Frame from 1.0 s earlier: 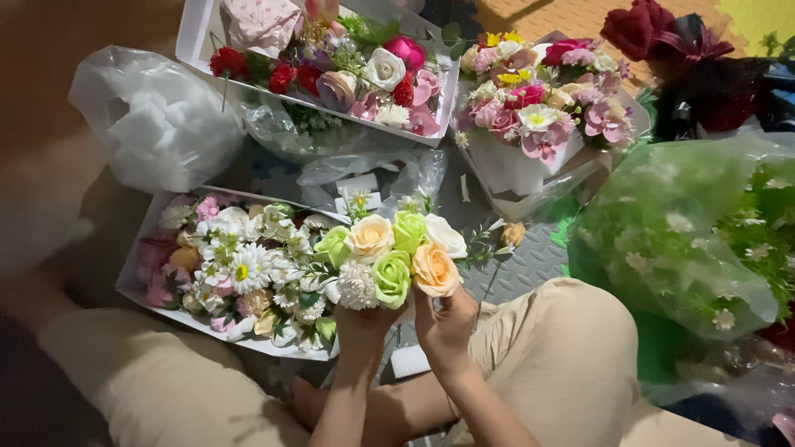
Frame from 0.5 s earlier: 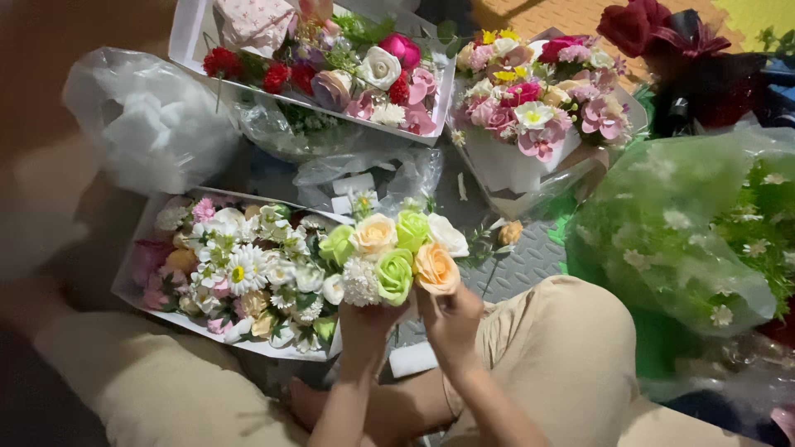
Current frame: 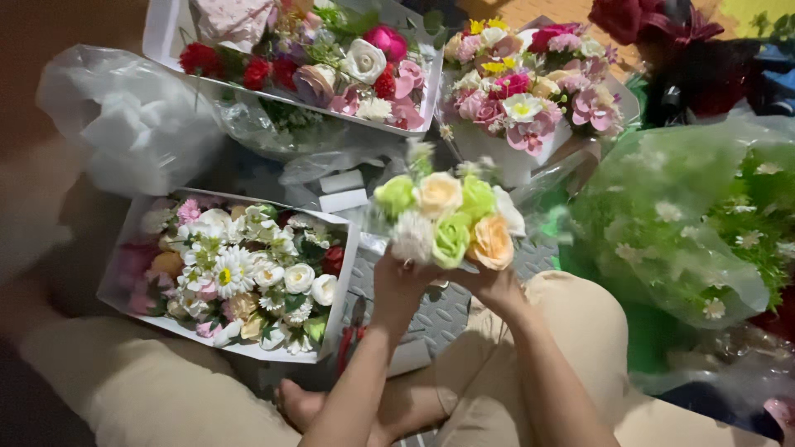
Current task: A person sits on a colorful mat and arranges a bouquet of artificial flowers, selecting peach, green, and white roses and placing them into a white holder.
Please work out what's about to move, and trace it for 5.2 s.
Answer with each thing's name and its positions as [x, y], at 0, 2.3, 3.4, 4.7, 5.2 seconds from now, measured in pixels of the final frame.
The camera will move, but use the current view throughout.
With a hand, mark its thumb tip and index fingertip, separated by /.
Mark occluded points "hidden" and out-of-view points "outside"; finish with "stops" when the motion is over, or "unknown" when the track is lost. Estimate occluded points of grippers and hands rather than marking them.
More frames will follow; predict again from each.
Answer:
rose bouquet in white foam holder: [445, 223] [457, 192] [444, 198] [448, 180] [494, 166]
light green hydrangea stem: hidden [385, 288] [442, 250] [444, 216] [444, 284]
white carnation: [411, 236] [422, 197] [406, 207] [408, 187] [464, 165]
light green rose: [451, 238] [455, 202] [440, 212] [439, 187] [499, 172]
peach rose: [491, 241] [488, 213] [476, 221] [476, 195] [530, 187]
left hand: [428, 259]/[413, 237] [347, 331]/[366, 276] [430, 260]/[430, 252] [429, 236]/[428, 227] [423, 303]/[428, 297]
right hand: [442, 286]/[452, 249] [444, 246]/[447, 225] [445, 253]/[462, 214] [448, 231]/[461, 223] [457, 222]/[466, 227]

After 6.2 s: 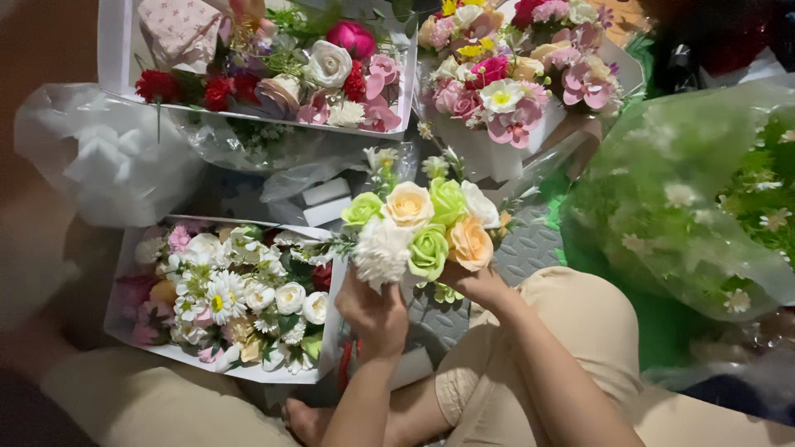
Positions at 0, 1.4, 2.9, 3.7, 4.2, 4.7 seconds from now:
rose bouquet in white foam holder: [425, 226] [426, 228] [435, 218] [427, 210] [413, 228] [407, 232]
white carnation: [381, 252] [361, 259] [392, 248] [373, 226] [360, 251] [345, 265]
light green rose: [427, 251] [430, 252] [438, 233] [419, 225] [422, 248] [360, 316]
peach rose: [470, 242] [470, 241] [478, 232] [463, 231] [455, 250] [440, 264]
left hand: [390, 272]/[391, 261] [376, 277]/[375, 282] [391, 277]/[397, 287] [422, 249]/[421, 263] [416, 267]/[418, 263] [396, 305]/[390, 282]
right hand: [429, 278]/[428, 243] [426, 281]/[426, 240] [421, 274]/[426, 250] [409, 250]/[413, 239] [443, 235]/[422, 237] [410, 286]/[415, 260]

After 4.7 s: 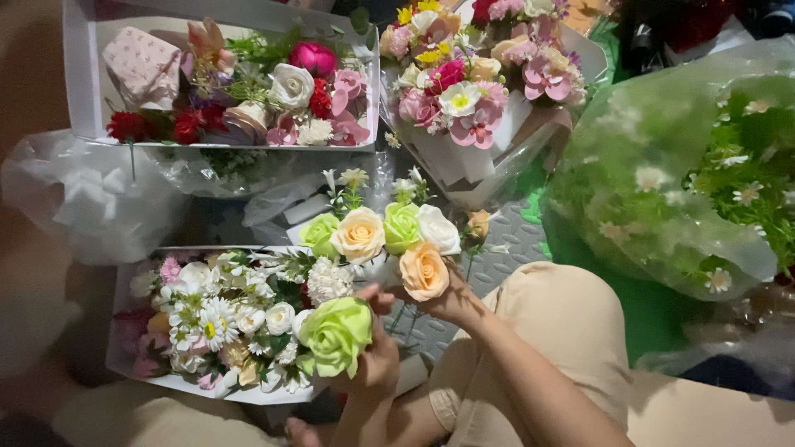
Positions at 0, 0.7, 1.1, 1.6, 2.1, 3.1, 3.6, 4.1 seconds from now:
white carnation: [329, 282] [331, 275] [328, 273] [326, 279] [328, 268] [339, 258] [339, 267] [342, 249]
light green rose: [337, 335] [329, 329] [325, 325] [362, 288] [349, 254] [371, 258] [370, 274] [377, 238]
peach rose: [424, 271] [424, 268] [423, 268] [425, 270] [430, 263] [431, 255] [432, 263] [431, 235]
left hand: [371, 321]/[366, 297] [363, 317]/[362, 287] [355, 308]/[364, 289] [360, 307]/[359, 297] [362, 288]/[365, 289] [364, 285]/[373, 283] [365, 280]/[368, 281] [370, 281]/[362, 273]
right hand: [396, 296]/[399, 269] [390, 294]/[412, 277] [391, 296]/[404, 274] [394, 294]/[397, 259] [393, 287]/[405, 253] [394, 282]/[405, 249] [394, 282]/[402, 254] [401, 282]/[406, 261]

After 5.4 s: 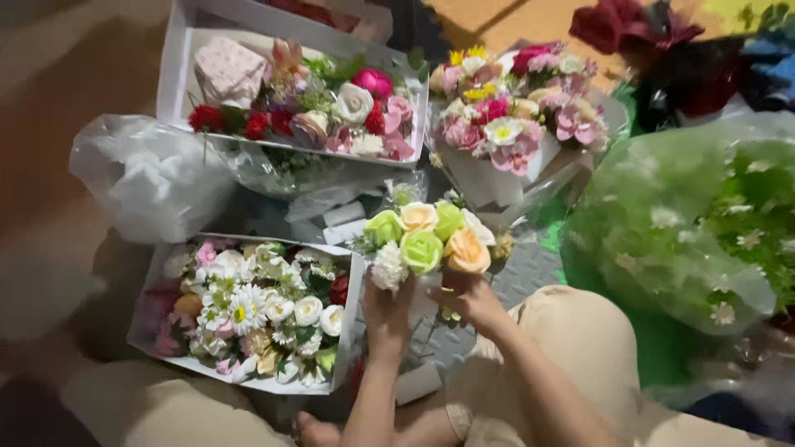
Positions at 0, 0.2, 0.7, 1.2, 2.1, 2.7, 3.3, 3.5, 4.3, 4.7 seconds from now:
rose bouquet in white foam holder: [427, 240] [411, 241] [399, 244] [396, 248] [401, 249] [394, 250] [389, 254] [390, 256] stops
white carnation: [389, 266] [372, 272] [368, 284] [366, 291] [360, 286] [356, 289] [350, 295] [351, 299] stops
light green rose: [421, 251] [403, 255] [399, 261] [396, 267] [393, 269] [389, 271] [380, 275] [380, 280] stops
peach rose: [466, 251] [451, 251] [447, 244] [445, 246] [445, 261] [449, 261] [422, 266] [423, 281] stops
left hand: [403, 275]/[398, 262] [423, 297]/[408, 297] [408, 298]/[396, 278] [405, 302]/[399, 279] [418, 311]/[407, 283] [417, 315]/[409, 288] [414, 316]/[389, 284] [415, 315]/[395, 286] [413, 321]/[380, 277] [414, 322]/[383, 277]
right hand: [425, 289]/[436, 296] [415, 291]/[418, 289] [413, 297]/[411, 288] [402, 305]/[410, 280] [430, 286]/[436, 277] [443, 288]/[448, 292] [428, 297]/[424, 286] [425, 304]/[426, 291] [420, 301]/[429, 317] [414, 302]/[424, 308]

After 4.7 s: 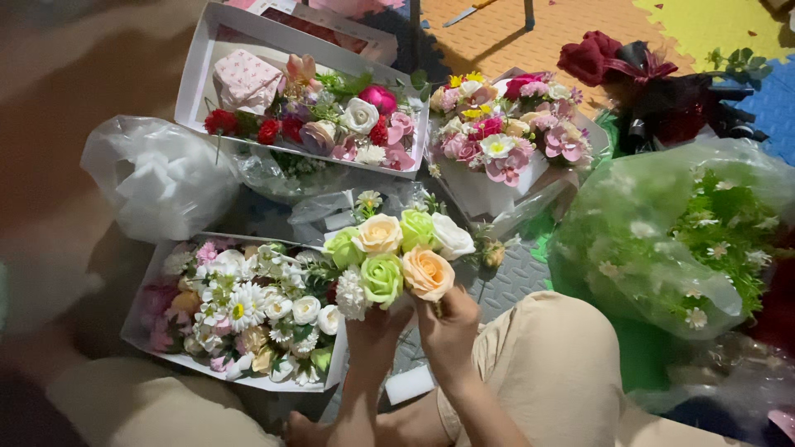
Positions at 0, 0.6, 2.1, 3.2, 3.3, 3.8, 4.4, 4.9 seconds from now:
rose bouquet in white foam holder: [395, 256] [394, 249] [289, 240] [389, 290] [394, 294] [422, 284] [436, 281] [433, 287]
white carnation: [352, 293] [351, 285] [230, 266] [343, 326] [349, 330] [384, 310] [393, 308] [386, 315]
light green rose: [381, 278] [383, 268] [259, 262] [375, 319] [380, 322] [421, 300] [434, 291] [426, 302]
peach rose: [427, 273] [426, 266] [294, 251] [422, 313] [428, 314] [461, 305] [472, 300] [467, 309]
left hand: [414, 313]/[386, 272] [408, 309]/[381, 275] [328, 280]/[303, 250] [404, 341]/[378, 303] [408, 342]/[383, 308] [424, 348]/[417, 320] [406, 336]/[402, 313] [409, 332]/[400, 314]
right hand: [415, 294]/[424, 301] [415, 288]/[418, 279] [508, 294]/[511, 300] [411, 331]/[417, 315] [411, 331]/[421, 312] [439, 329]/[451, 305] [445, 330]/[449, 330] [435, 337]/[447, 307]

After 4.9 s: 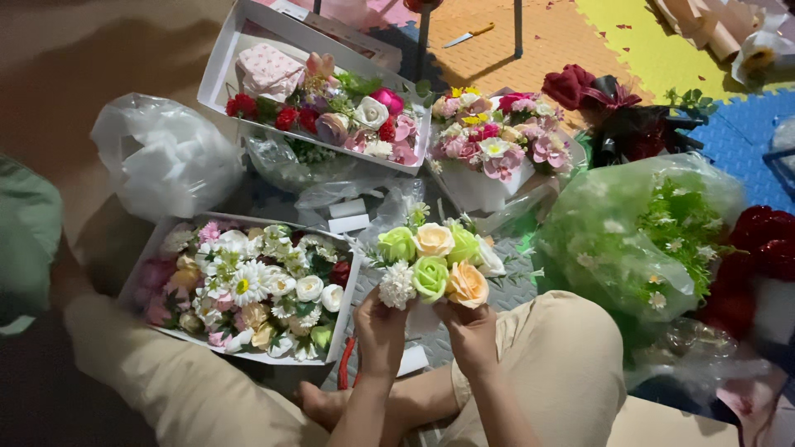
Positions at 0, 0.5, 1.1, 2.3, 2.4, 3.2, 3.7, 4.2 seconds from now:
rose bouquet in white foam holder: [437, 264] [438, 267] [425, 264] [421, 271] [421, 267] [429, 265] [444, 283] [442, 284]
white carnation: [396, 284] [397, 290] [388, 285] [352, 280] [333, 283] [333, 295] [361, 330] [360, 336]
light green rose: [430, 278] [429, 281] [418, 274] [406, 284] [406, 281] [429, 277] [454, 314] [449, 315]
peach rose: [467, 284] [468, 286] [457, 279] [447, 289] [446, 286] [469, 279] [491, 302] [490, 307]
left hand: [417, 300]/[408, 284] [415, 305]/[412, 298] [407, 303]/[402, 295] [372, 295]/[366, 290] [361, 295]/[358, 294] [370, 308]/[375, 308] [380, 337]/[395, 332] [387, 344]/[385, 340]
right hand: [437, 309]/[448, 284] [439, 310]/[450, 286] [423, 319]/[425, 304] [418, 325]/[420, 307] [418, 323]/[424, 297] [432, 324]/[439, 292] [433, 333]/[439, 309] [433, 335]/[439, 301]

